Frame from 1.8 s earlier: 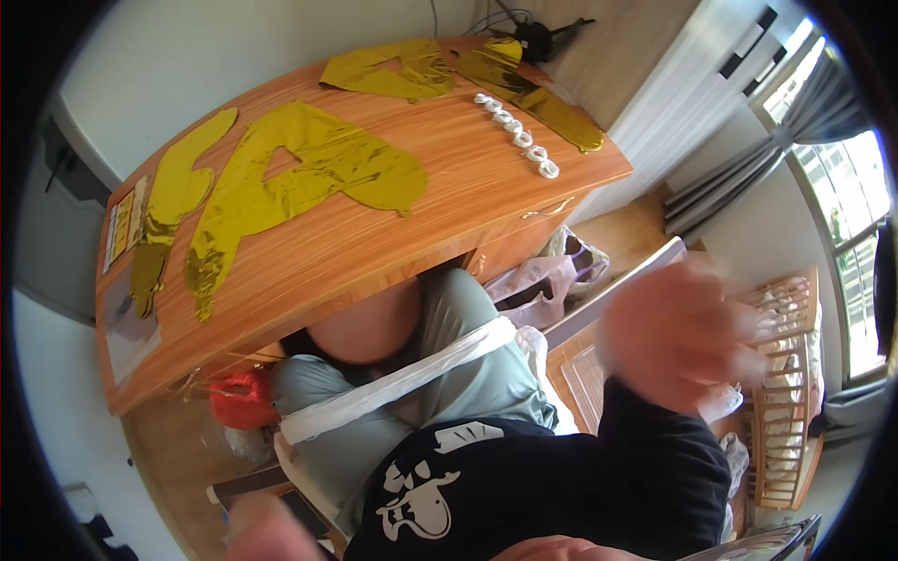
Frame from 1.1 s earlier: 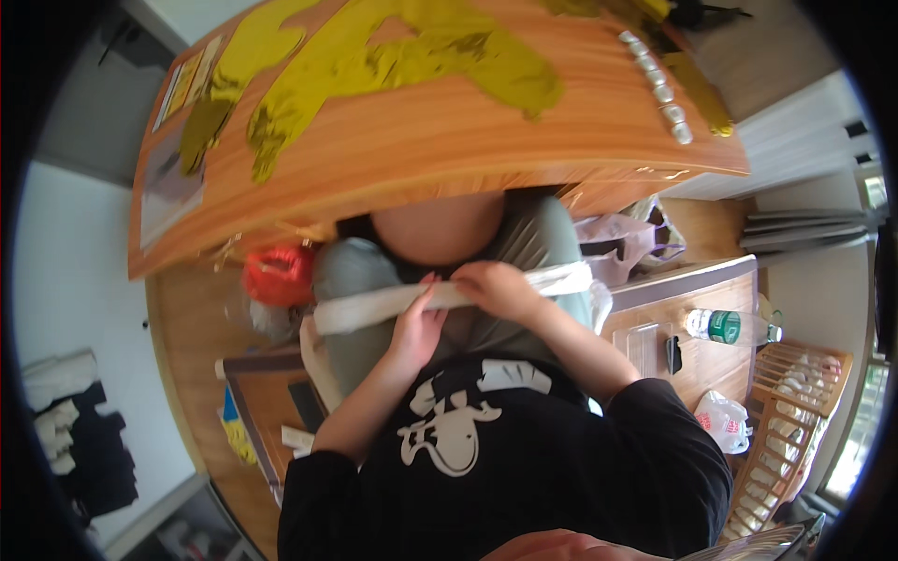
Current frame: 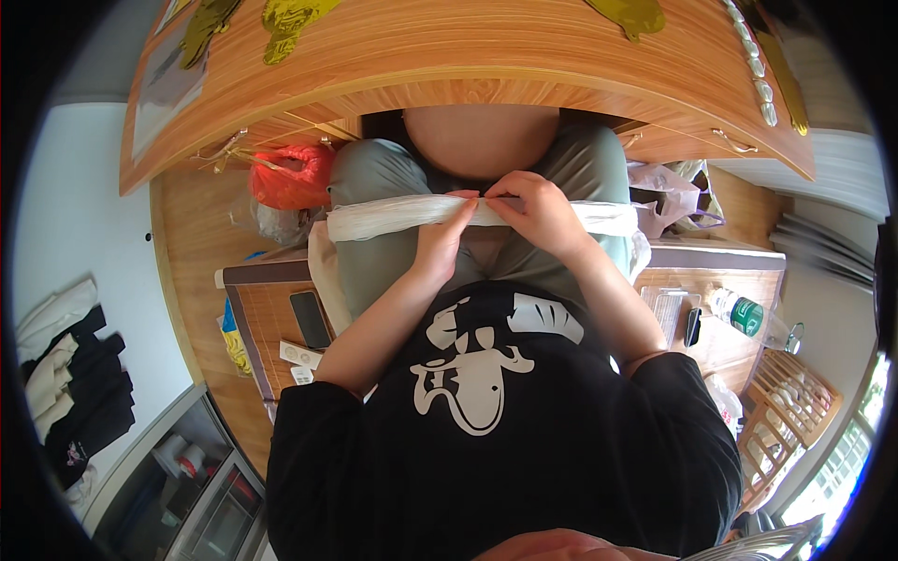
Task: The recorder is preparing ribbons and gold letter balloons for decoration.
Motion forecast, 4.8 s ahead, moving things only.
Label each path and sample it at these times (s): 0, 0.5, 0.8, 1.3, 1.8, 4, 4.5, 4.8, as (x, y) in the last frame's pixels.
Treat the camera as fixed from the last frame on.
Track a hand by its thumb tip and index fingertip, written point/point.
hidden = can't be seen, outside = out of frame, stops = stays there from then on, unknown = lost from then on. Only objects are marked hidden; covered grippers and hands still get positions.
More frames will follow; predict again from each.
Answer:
white ribbon strand: hidden hidden hidden hidden hidden (429, 140) (426, 160) (437, 153)

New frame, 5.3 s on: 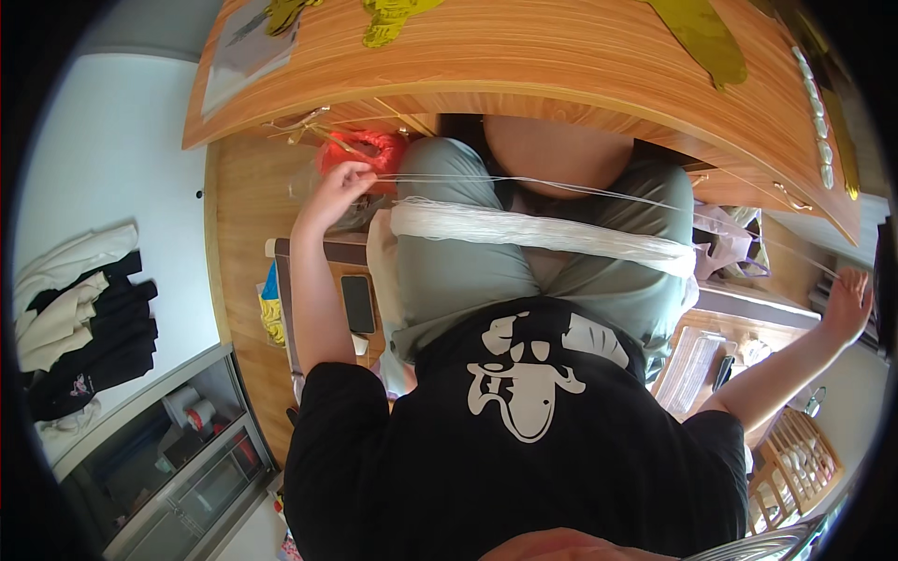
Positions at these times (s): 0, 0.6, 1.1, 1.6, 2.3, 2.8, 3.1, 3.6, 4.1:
white ribbon strand: (561, 187) (538, 199) (530, 209) (552, 215) (546, 204) (524, 212) (553, 221) (529, 244) (414, 279)
left hand: (371, 176)/(361, 170) (535, 243)/(532, 170) (521, 198)/(520, 156) (540, 210)/(551, 186) (544, 200)/(543, 167) (494, 183)/(514, 159) (536, 229)/(542, 179) (524, 249)/(519, 180) (387, 283)/(387, 248)
right hand: (867, 289)/(866, 278) (531, 255)/(525, 203) (553, 236)/(550, 229) (583, 192)/(575, 210) (544, 240)/(545, 247) (552, 217)/(551, 223) (558, 246)/(554, 246) (567, 255)/(563, 256) (457, 322)/(460, 318)

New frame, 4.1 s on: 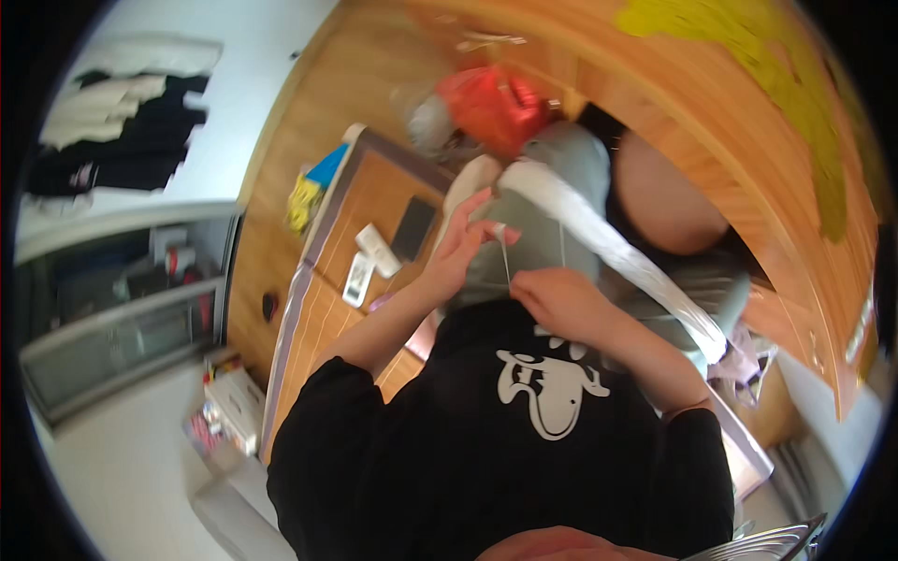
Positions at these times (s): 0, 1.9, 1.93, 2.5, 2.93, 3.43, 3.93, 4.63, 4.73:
white ribbon strand: (501, 234) (401, 292) (401, 293) (396, 285) (395, 290) (399, 289) (391, 291) (425, 208) (489, 207)
left hand: (477, 224)/(489, 192) (388, 266)/(374, 243) (388, 265)/(374, 243) (381, 256)/(369, 237) (371, 268)/(373, 242) (368, 270)/(374, 240) (365, 270)/(371, 241) (405, 166)/(437, 161) (471, 160)/(505, 160)
right hand: (520, 293)/(522, 291) (440, 292)/(444, 292) stops

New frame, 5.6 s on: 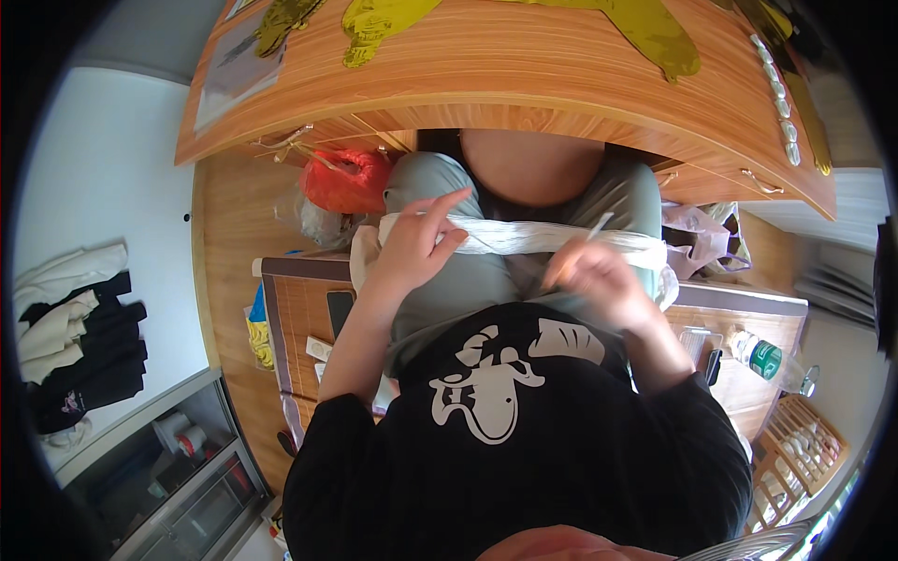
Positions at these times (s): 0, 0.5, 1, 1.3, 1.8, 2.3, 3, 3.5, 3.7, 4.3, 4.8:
white ribbon strand: (470, 244) (493, 230) (497, 205) (498, 208) (492, 217) (498, 221) (502, 232) (524, 283) (520, 279) (598, 186) (794, 173)
left hand: (466, 229)/(465, 194) (480, 231)/(490, 188) (459, 237)/(461, 160) (468, 239)/(450, 159) (495, 227)/(470, 167) (502, 229)/(474, 168) (509, 247)/(482, 174) (516, 284)/(521, 211) (514, 280)/(512, 216) (455, 204)/(471, 190) (424, 195)/(454, 201)
right hand: (565, 270)/(559, 275) (540, 256)/(538, 253) (514, 263)/(513, 260) (520, 243)/(519, 249) (530, 217)/(528, 219) (526, 205)/(505, 215) (515, 235)/(509, 230) (536, 276)/(533, 268) (530, 279)/(528, 273) (620, 196)/(632, 180) (791, 178)/(816, 165)

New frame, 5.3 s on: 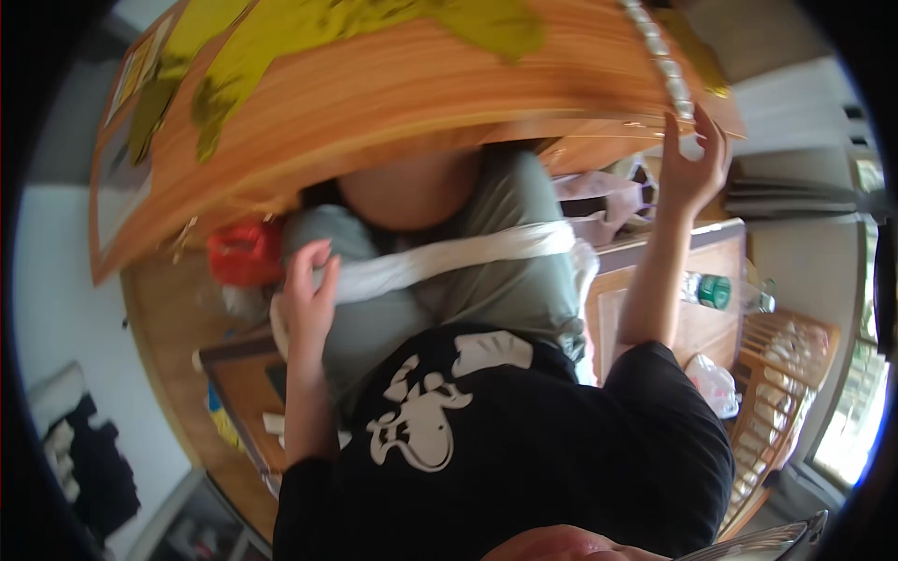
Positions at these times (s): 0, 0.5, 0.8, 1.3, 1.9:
left hand: (329, 263)/(323, 248) (380, 263)/(373, 249) (393, 258)/(385, 247) stops
right hand: (662, 117)/(687, 107) (425, 242)/(421, 238) (419, 243)/(418, 246) stops

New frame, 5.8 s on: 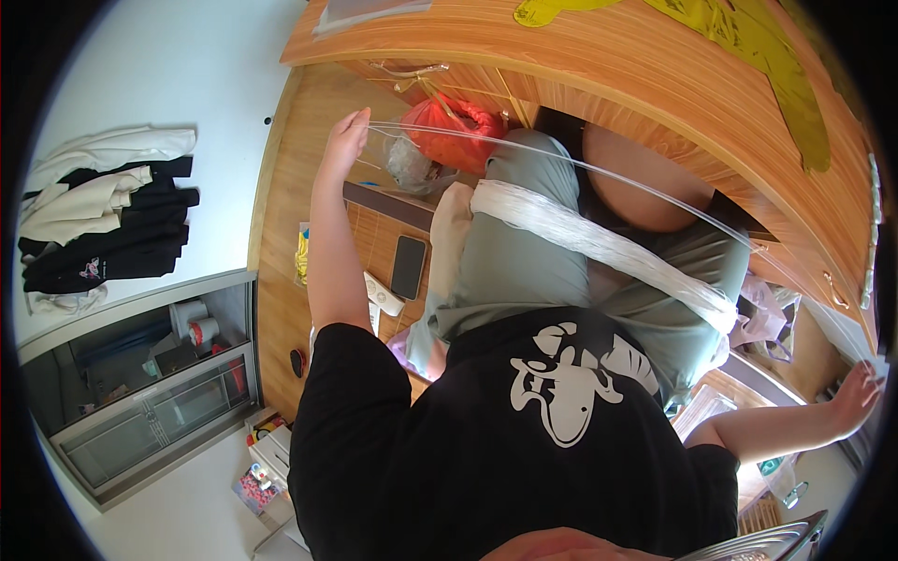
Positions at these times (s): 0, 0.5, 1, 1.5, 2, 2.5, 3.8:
white ribbon strand: (596, 168) (596, 198) (634, 223) (605, 208) (597, 232) (587, 233) (580, 246)
left hand: (366, 109)/(364, 128) (409, 143)/(393, 124) (630, 247)/(634, 198) (599, 185)/(607, 153) (610, 201)/(616, 190) (568, 201)/(608, 173) (536, 224)/(584, 193)

